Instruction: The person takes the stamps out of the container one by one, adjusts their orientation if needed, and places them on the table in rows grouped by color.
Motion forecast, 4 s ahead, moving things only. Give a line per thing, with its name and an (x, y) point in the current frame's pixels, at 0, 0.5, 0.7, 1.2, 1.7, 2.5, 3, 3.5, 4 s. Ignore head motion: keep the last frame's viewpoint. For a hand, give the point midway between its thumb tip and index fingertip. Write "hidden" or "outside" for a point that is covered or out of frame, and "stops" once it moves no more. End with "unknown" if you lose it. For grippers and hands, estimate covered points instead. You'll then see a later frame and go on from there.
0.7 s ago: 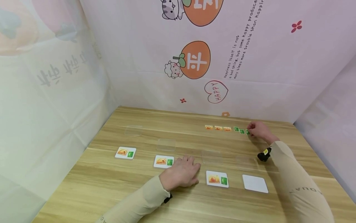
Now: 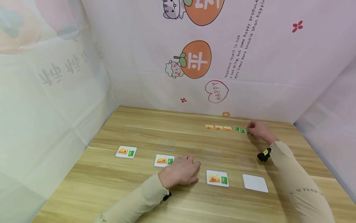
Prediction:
left hand: (201, 173) (204, 170) (205, 169) (207, 171) (208, 173) (210, 176) stops
right hand: (251, 130) (250, 128) (248, 128) (243, 131) (239, 136) (232, 147) (226, 158) (222, 167) (219, 175)

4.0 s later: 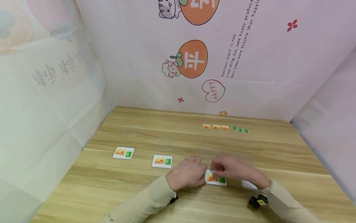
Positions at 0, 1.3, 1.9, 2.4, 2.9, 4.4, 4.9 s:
orange stamp: (212, 178) (212, 178) (212, 178) (212, 177) (213, 172) (211, 161) (208, 156)
right hand: (217, 174) (216, 176) (216, 175) (217, 175) (219, 171) (217, 160) (213, 155)

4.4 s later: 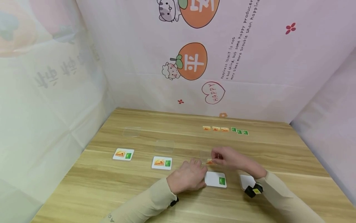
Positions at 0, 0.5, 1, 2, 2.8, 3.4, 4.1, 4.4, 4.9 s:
orange stamp: (211, 162) (207, 157) (206, 154) (204, 145) (204, 140) (204, 136) (203, 133) stops
right hand: (217, 162) (213, 156) (211, 153) (209, 144) (208, 139) (209, 136) (208, 133) stops

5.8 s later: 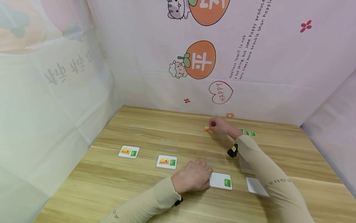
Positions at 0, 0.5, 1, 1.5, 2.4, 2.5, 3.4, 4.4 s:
right hand: (213, 128) (210, 127) (209, 126) (208, 126) (208, 126) (208, 126) (211, 129) (215, 137)

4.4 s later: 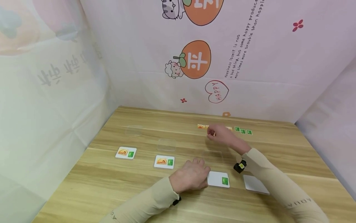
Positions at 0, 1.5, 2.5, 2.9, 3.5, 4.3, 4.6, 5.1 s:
right hand: (212, 136) (220, 153) (224, 169) (225, 176) (227, 179) stops

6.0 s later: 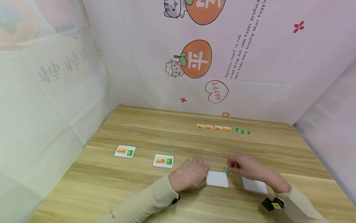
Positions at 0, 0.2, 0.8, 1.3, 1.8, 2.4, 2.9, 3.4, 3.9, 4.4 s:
green stamp: (228, 171) (229, 167) (231, 157) (234, 152) (238, 148) (242, 145) (244, 143) (247, 141) (250, 138) (252, 137)
right hand: (233, 170) (234, 167) (236, 157) (240, 152) (244, 148) (248, 144) (250, 142) (252, 139) (255, 137) (257, 135)

